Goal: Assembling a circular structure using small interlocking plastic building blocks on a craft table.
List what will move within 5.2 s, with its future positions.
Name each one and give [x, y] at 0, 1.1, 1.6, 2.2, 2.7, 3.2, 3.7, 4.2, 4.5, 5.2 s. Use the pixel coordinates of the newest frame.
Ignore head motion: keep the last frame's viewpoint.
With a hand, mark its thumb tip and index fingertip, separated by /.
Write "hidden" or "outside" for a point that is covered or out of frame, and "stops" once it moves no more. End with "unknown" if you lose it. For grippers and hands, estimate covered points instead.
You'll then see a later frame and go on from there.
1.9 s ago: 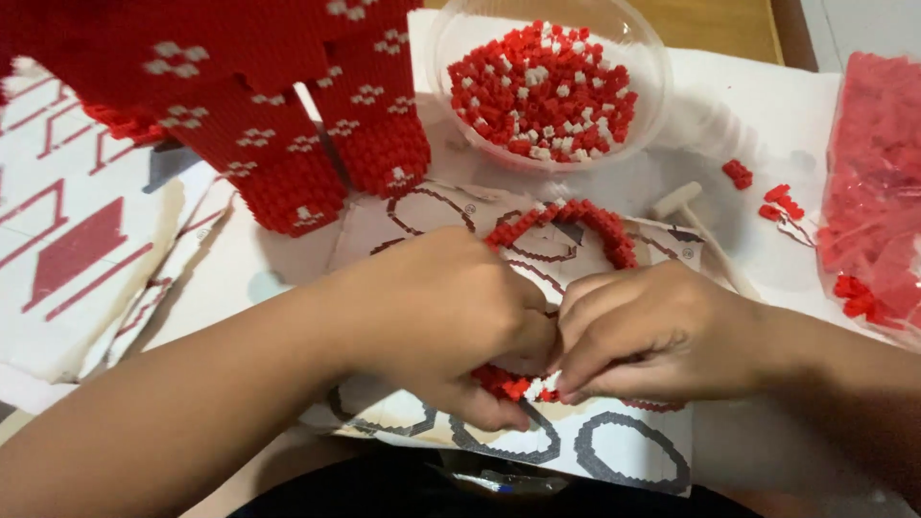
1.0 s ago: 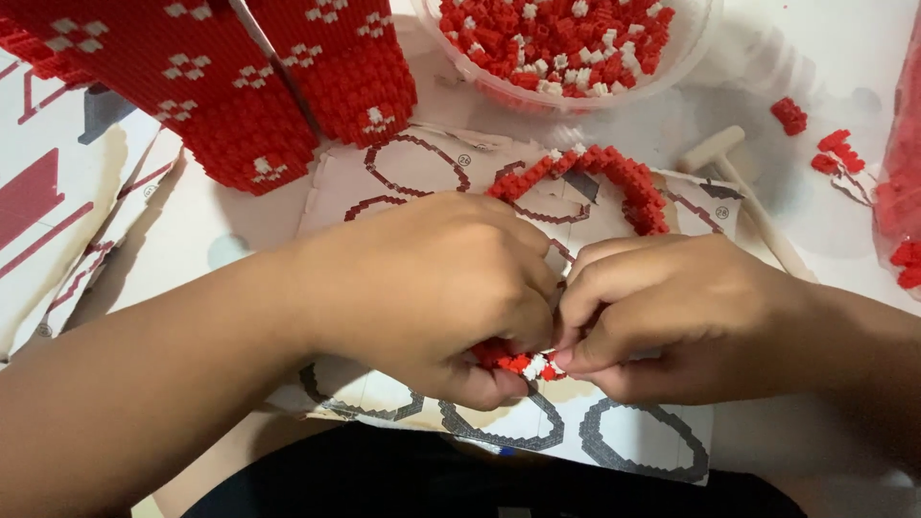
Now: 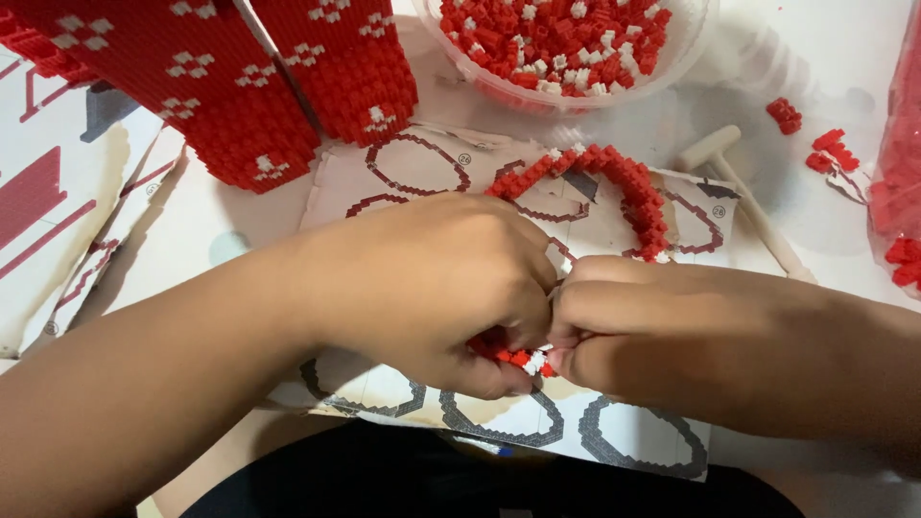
red and white block ring: [566, 259] [567, 259] [566, 258] [522, 260] [511, 257] [516, 258] stops
small red brick: [783, 115] [783, 115] [783, 115] [783, 115] [783, 115] [783, 115] [783, 115] [783, 115] [783, 115] [775, 84]
left hand: [519, 374]/[474, 342] [515, 381]/[476, 348] [519, 377]/[473, 338] [489, 368]/[447, 337] [495, 389]/[454, 341] [519, 390]/[486, 348] [532, 149]/[568, 74] [545, 159]/[571, 95] [572, 311]/[530, 290] [527, 390]/[488, 326]
right hand: [601, 363]/[599, 382] [568, 360]/[625, 375] [623, 352]/[589, 355] [701, 172]/[652, 191] [735, 149]/[668, 172] [798, 90]/[758, 61] [668, 111]/[649, 97] [844, 52]/[814, 45] [846, 100]/[800, 105] [765, 112]/[799, 139]

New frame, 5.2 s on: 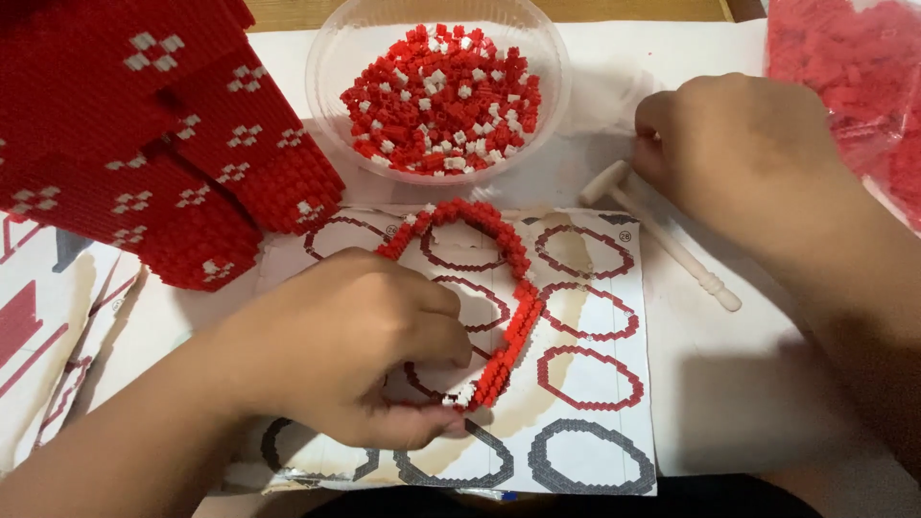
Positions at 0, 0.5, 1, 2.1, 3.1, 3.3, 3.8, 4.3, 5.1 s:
small red brick: [638, 127] [612, 110] [471, 381] [461, 374] hidden hidden hidden hidden hidden
left hand: [459, 430]/[421, 377] [454, 448]/[422, 391] [442, 450]/[401, 396] [436, 450]/[417, 387] [439, 443]/[429, 390] [441, 443]/[417, 390] [444, 445]/[403, 389] [442, 443]/[413, 389] [451, 443]/[406, 391]
right hand: [648, 144]/[684, 161] [621, 114]/[619, 113] [493, 405]/[481, 390] [492, 388]/[481, 385] [479, 381]/[484, 387] [481, 385]/[474, 384] [509, 406]/[472, 392] [484, 399]/[520, 403] [507, 443]/[516, 422]

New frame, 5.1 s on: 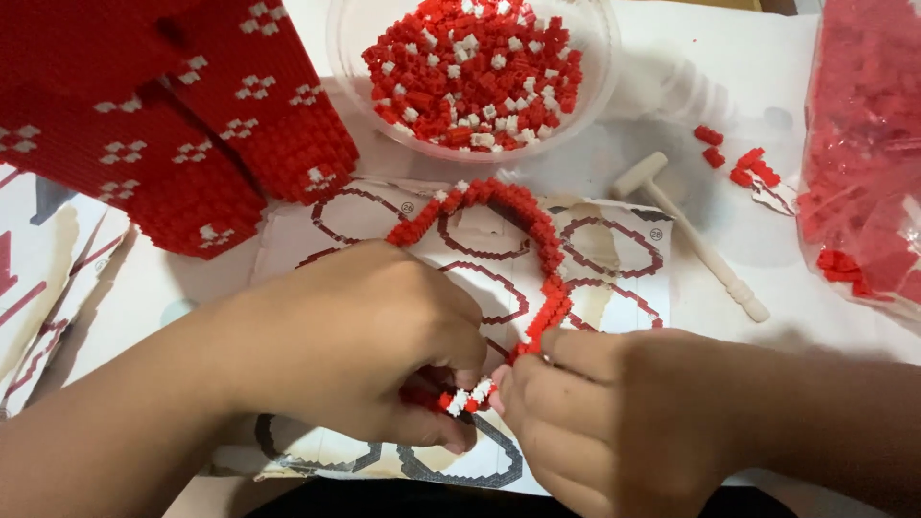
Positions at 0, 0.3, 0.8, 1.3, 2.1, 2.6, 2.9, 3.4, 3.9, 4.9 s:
red and white block ring: [472, 292] [473, 292] [476, 293] [495, 296] [482, 294] [470, 291] stops
small red brick: [750, 158] [750, 158] [750, 158] hidden hidden hidden [472, 376] [476, 370] [476, 374] [480, 377]
left hand: [460, 451]/[416, 393] [465, 451]/[416, 392] [466, 453]/[416, 392] [471, 426]/[458, 395] [430, 406]/[447, 385] [444, 423]/[418, 390] [461, 407]/[417, 381] [462, 403]/[412, 379] [461, 402]/[417, 378] [464, 404]/[427, 379]
right hand: [530, 464]/[535, 436] [532, 450]/[589, 454] [523, 428]/[575, 438] [738, 93]/[710, 96] [705, 79]/[703, 65] [528, 373]/[486, 361] [534, 377]/[480, 364] [523, 379]/[488, 370] [516, 379]/[493, 370] [508, 372]/[507, 367]

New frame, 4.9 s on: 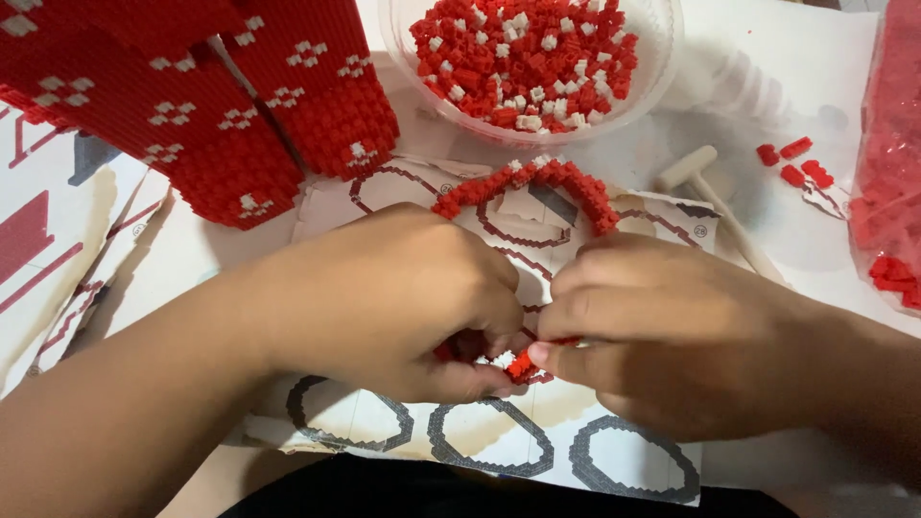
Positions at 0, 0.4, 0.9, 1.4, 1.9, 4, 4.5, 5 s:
red and white block ring: [518, 266] [516, 266] [520, 287] [517, 300] [514, 303] stops
small white plastic mallet: [722, 213] [722, 213] [722, 213] [798, 245] [621, 408] hidden [667, 344] [658, 346]
left hand: [501, 387]/[464, 360] [503, 384]/[456, 359] [488, 415]/[564, 330] [483, 414]/[564, 350] [487, 423]/[556, 354] [479, 431]/[564, 354] [477, 434]/[551, 370] [478, 432]/[554, 364]
right hand: [554, 357]/[551, 352] [594, 338]/[560, 352] [782, 320]/[799, 258] [885, 314]/[896, 302] [710, 470]/[701, 424] [764, 491]/[769, 482] [715, 469]/[712, 486] [733, 458]/[745, 470]

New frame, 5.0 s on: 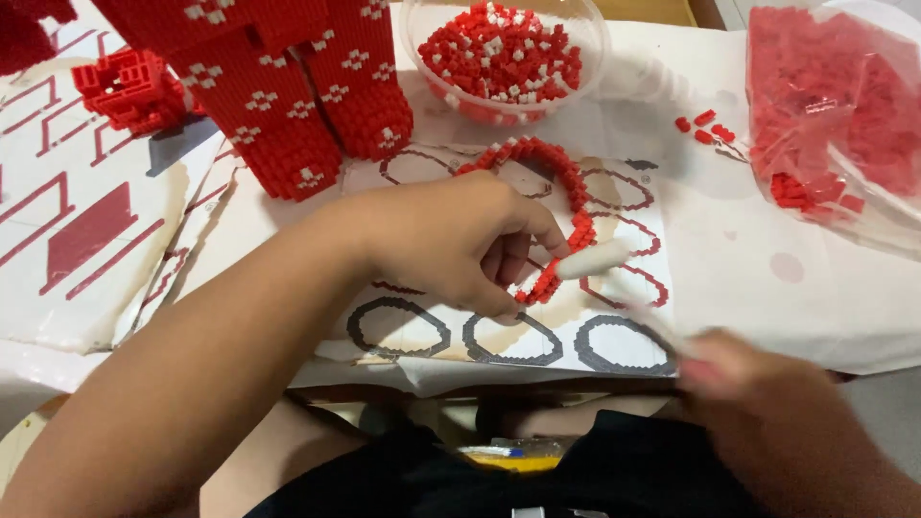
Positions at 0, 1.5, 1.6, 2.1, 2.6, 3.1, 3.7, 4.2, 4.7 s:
red and white block ring: [518, 222] [514, 222] [516, 221] [516, 221] [519, 221] [547, 204] [547, 236] stops
small white plastic mallet: [633, 299] [694, 304] [846, 298] [853, 277] [864, 242] [879, 255] [731, 325] [600, 341] [597, 331]
left hand: [508, 319]/[556, 271] [535, 323]/[541, 274] [536, 325]/[542, 274] [533, 323]/[540, 274] [533, 345]/[521, 279] [503, 264]/[520, 243] [514, 333]/[506, 301] stops
right hand: [708, 381]/[720, 391] [770, 362]/[776, 393] [823, 359]/[820, 397] [749, 389]/[759, 380] [846, 334]/[811, 394] [866, 340]/[825, 392] [745, 415]/[748, 409] [684, 406]/[693, 426] [701, 410]/[716, 423]

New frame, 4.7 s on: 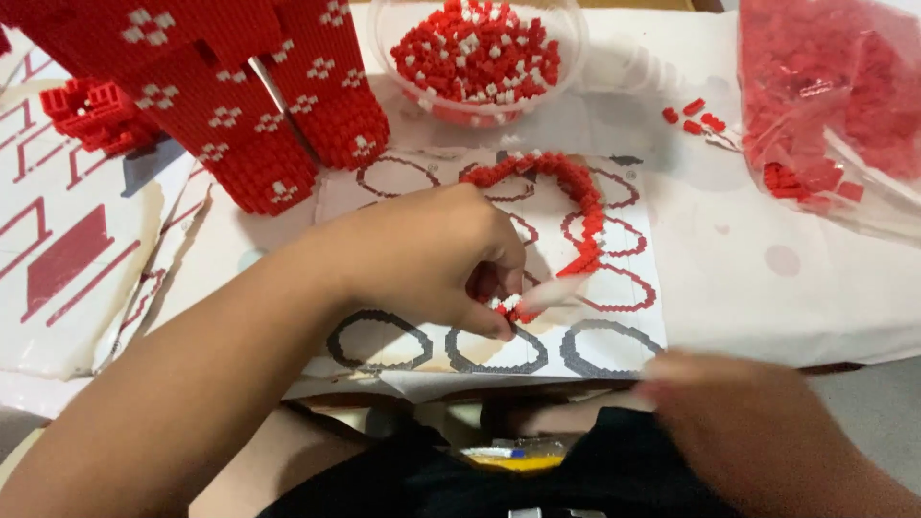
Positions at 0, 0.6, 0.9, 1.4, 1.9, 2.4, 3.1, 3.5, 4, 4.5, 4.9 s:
red and white block ring: [525, 236] [548, 212] [554, 215] [524, 236] [524, 236] [508, 240] [501, 247] [489, 246] [499, 222] [508, 219] [493, 238]
small white plastic mallet: [593, 325] [875, 220] [796, 215] [689, 140] hidden hidden hidden hidden [693, 145] stops
small red brick: [694, 107] [694, 107] [694, 107] [694, 107] [694, 107] hidden hidden hidden hidden [698, 105] [688, 69]
left hand: [500, 339]/[494, 304] [499, 270]/[513, 253] [495, 275]/[515, 257] [481, 323]/[490, 297] [484, 327]/[477, 301] [498, 331]/[462, 303] [508, 338]/[477, 308] [499, 333]/[477, 305] [513, 171]/[494, 173] [504, 247]/[533, 232] [504, 344]/[510, 279]
right hand: [700, 402]/[716, 414] [883, 327]/[832, 383] [822, 291]/[805, 355] [707, 173]/[745, 199] [550, 102]/[596, 138] [643, 23]/[629, 88] [632, 30]/[619, 96] [627, 43]/[614, 66] [639, 30]/[633, 24] [713, 113]/[696, 111] [698, 87]/[706, 92]

